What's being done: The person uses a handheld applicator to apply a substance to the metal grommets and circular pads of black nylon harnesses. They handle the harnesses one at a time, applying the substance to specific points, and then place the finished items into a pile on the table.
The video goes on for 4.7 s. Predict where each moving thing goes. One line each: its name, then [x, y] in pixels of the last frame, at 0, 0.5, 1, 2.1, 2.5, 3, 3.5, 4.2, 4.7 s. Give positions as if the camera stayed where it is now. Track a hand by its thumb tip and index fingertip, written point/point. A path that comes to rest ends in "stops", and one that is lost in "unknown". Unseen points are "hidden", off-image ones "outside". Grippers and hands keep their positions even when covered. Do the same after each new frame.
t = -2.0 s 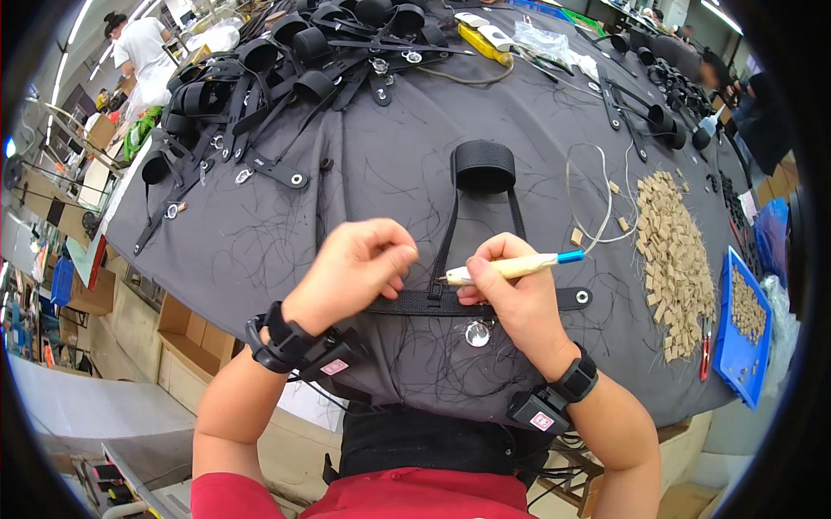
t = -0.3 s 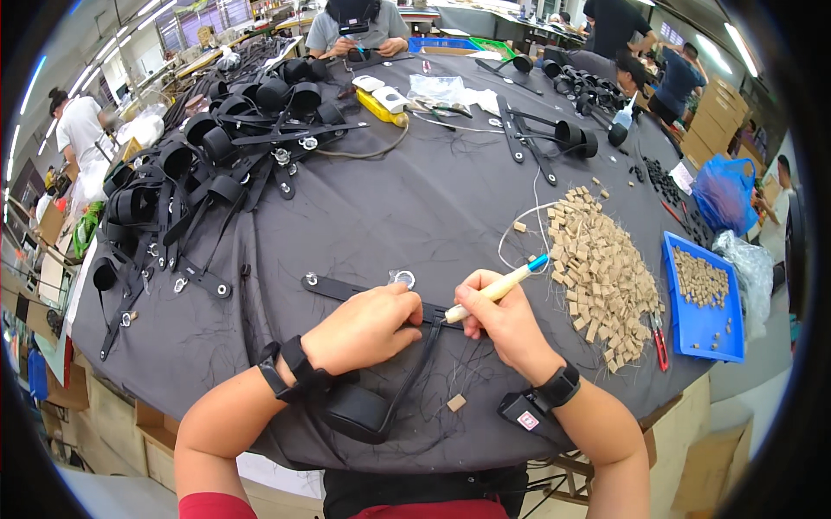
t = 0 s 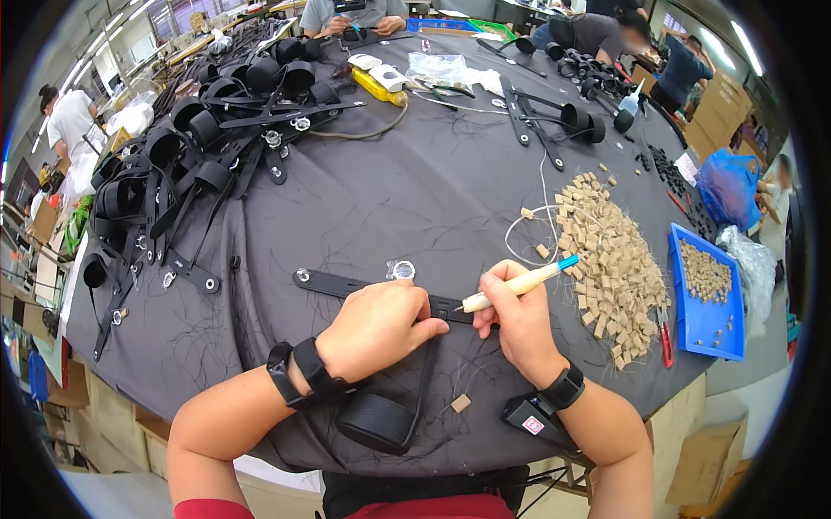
cream pen-shaped applicator with blue end: [518, 284] [513, 288] [503, 301] [507, 297] [514, 282] [437, 267] [411, 272] stops
black strap harness with round cup: [400, 350] [402, 352] [400, 354] [400, 354] [388, 356] [378, 360] [368, 360] stops
left hand: [429, 325]/[416, 319] [420, 329]/[412, 322] [421, 322]/[416, 314] [415, 308]/[408, 306] [269, 273]/[272, 272] [351, 336]/[340, 308] [336, 307]/[334, 300] [337, 294]/[334, 288] [338, 290]/[336, 286]
right hand: [482, 275]/[484, 290] [472, 282]/[475, 294] [458, 298]/[464, 309] [465, 292]/[469, 300] [481, 274]/[479, 284] [391, 275]/[403, 281] [370, 272]/[379, 284] stops

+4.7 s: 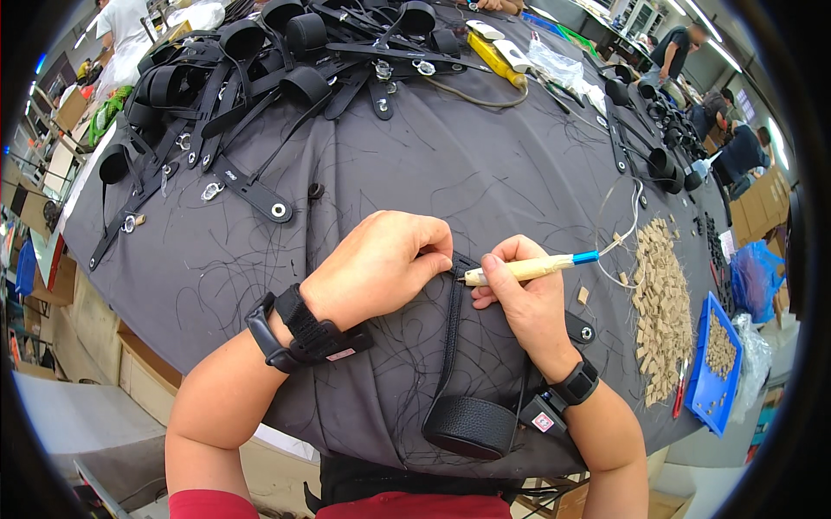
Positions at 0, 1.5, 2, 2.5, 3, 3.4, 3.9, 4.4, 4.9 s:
cream pen-shaped applicator with blue end: [531, 267] [705, 365] [688, 356] [672, 288] [630, 318] [593, 326] [648, 329] [671, 332] [674, 345]
black strap harness with round cup: [478, 348] hidden [449, 312] [457, 316] [497, 354] [503, 355] [520, 364] [475, 326] [493, 354]
right hand: [486, 255]/[488, 268] [704, 347]/[689, 355] [684, 338]/[668, 349] [664, 262]/[649, 267] [613, 289]/[621, 274] [572, 325]/[587, 300] [624, 304]/[647, 286] [679, 302]/[658, 269] [681, 317]/[657, 287]

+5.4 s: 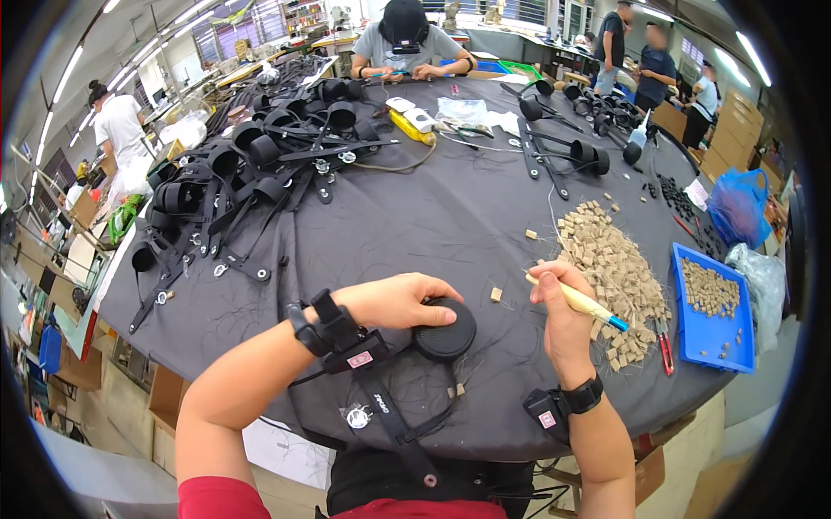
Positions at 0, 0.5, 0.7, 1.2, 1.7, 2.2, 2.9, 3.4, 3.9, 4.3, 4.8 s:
cream pen-shaped applicator with blue end: [578, 300] [526, 286] [513, 295] [522, 299] [521, 306] [521, 304] [517, 306] [512, 307] [514, 306] [511, 304] [518, 305]
left hand: [452, 323]/[458, 308] [451, 338]/[430, 306] [448, 336]/[427, 313] [433, 320]/[419, 328] [442, 279]/[439, 298] [436, 280]/[445, 291] [435, 288]/[445, 298] [424, 284]/[427, 295] [433, 301]/[432, 294] [442, 311]/[442, 307] [435, 296]/[426, 304]
right hand: [543, 272]/[531, 273] [483, 272]/[487, 288] [475, 278]/[479, 295] [485, 281]/[486, 294] [483, 286]/[485, 299] [485, 284]/[485, 297] [473, 288]/[479, 298] [473, 292]/[475, 299] [479, 284]/[478, 297] [480, 283]/[477, 296] [486, 286]/[482, 296]

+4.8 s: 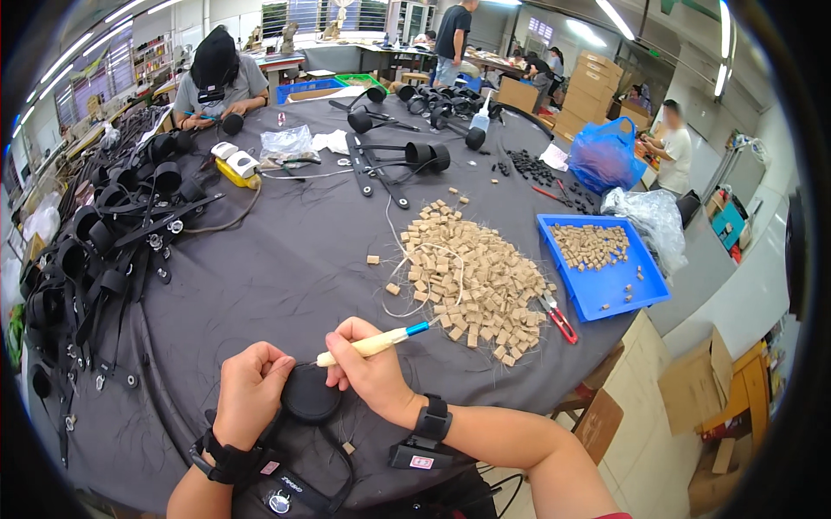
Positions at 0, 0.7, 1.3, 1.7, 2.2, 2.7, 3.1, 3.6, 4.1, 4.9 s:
cream pen-shaped applicator with blue end: [373, 344] [370, 350] [365, 351] [364, 351] [365, 351] [361, 356] [364, 357] [358, 356] stops
left hand: [286, 360]/[281, 370] [287, 352]/[287, 366] [291, 344]/[291, 360] [291, 342]/[291, 360] [285, 340]/[287, 355] [272, 353]/[267, 360] [284, 386]/[271, 384] [282, 355]/[284, 364] stops
right hand: [330, 336]/[331, 347] [322, 343]/[332, 351] [314, 348]/[326, 355] [313, 349]/[324, 355] [314, 347]/[325, 353] [310, 353]/[321, 357] [311, 354]/[324, 357] [307, 356]/[319, 358] stops

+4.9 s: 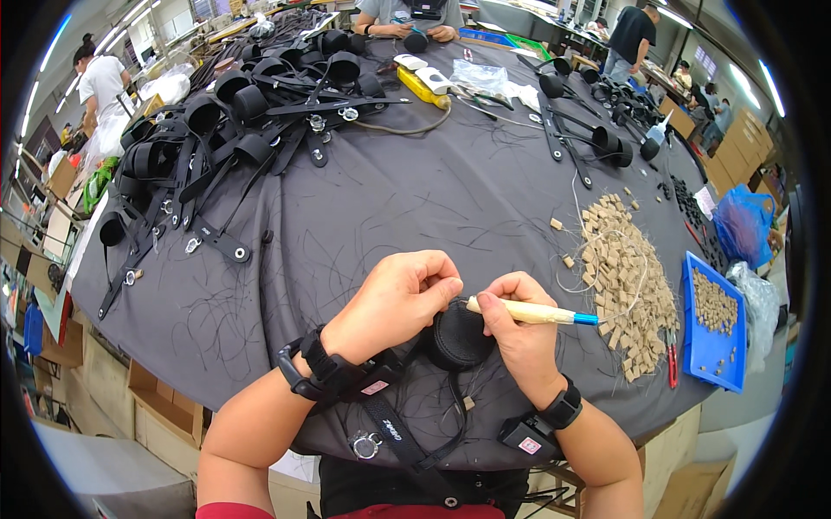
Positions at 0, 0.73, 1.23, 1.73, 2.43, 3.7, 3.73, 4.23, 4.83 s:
cream pen-shaped applicator with blue end: [532, 311] [635, 288] [624, 297] [623, 344] [509, 363] [502, 352] [502, 352] [513, 343] [524, 335]
black strap harness with round cup: [430, 379] [441, 365] [447, 350] [426, 379] [417, 373] [413, 364] stops
left hand: [458, 283]/[453, 294] [442, 311]/[480, 277] [425, 293]/[406, 282] [440, 330]/[446, 318] [410, 344]/[417, 299] [408, 325]/[392, 324] [405, 326]/[391, 324] [438, 316]/[434, 306] [426, 274]/[422, 287]
right hand: [481, 295]/[485, 298] [622, 252]/[608, 260] [600, 263]/[590, 274] [574, 322]/[563, 290] [477, 358]/[479, 335] [470, 351]/[476, 317] [470, 351]/[476, 317] [475, 332]/[487, 301] [478, 335]/[467, 302]

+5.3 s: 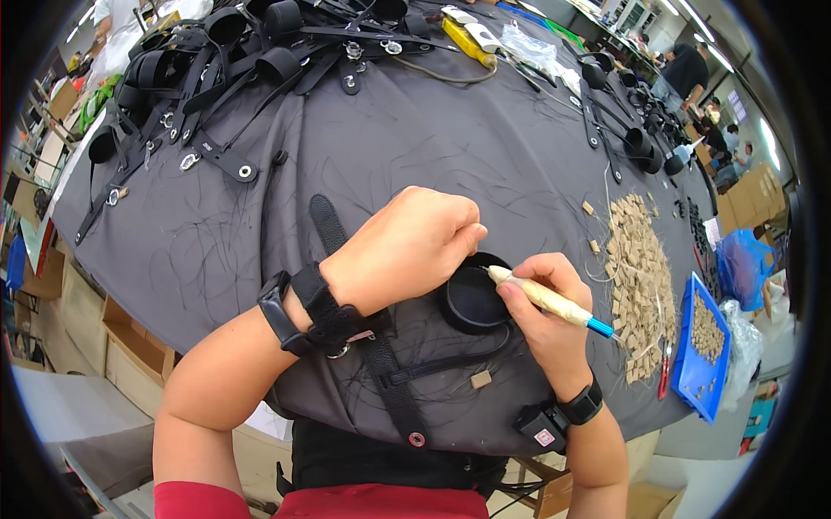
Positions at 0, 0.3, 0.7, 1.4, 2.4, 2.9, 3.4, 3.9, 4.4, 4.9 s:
cream pen-shaped applicator with blue end: [549, 300] [544, 300] [538, 305] [535, 305] [532, 308] [528, 307] [533, 306] [650, 272] [660, 321] [669, 354]
black strap harness with round cup: [435, 322] [431, 321] [427, 322] [427, 320] [433, 320] [433, 320] [431, 319] [427, 315] [471, 312] [621, 105]
left hand: [474, 231]/[462, 238] [473, 231]/[462, 237] [476, 231]/[462, 239] [478, 233]/[463, 241] [476, 233]/[461, 241] [477, 235]/[460, 244] [475, 230]/[462, 243] [316, 161]/[335, 78] [459, 249]/[471, 248] [629, 85]/[623, 77]
right hand: [499, 286]/[515, 275] [499, 293]/[511, 277] [504, 293]/[510, 278] [500, 294]/[506, 276] [495, 301]/[502, 281] [489, 300]/[497, 279] [501, 293]/[505, 277] [659, 257]/[644, 248] [647, 299]/[647, 293] [657, 326]/[668, 319]

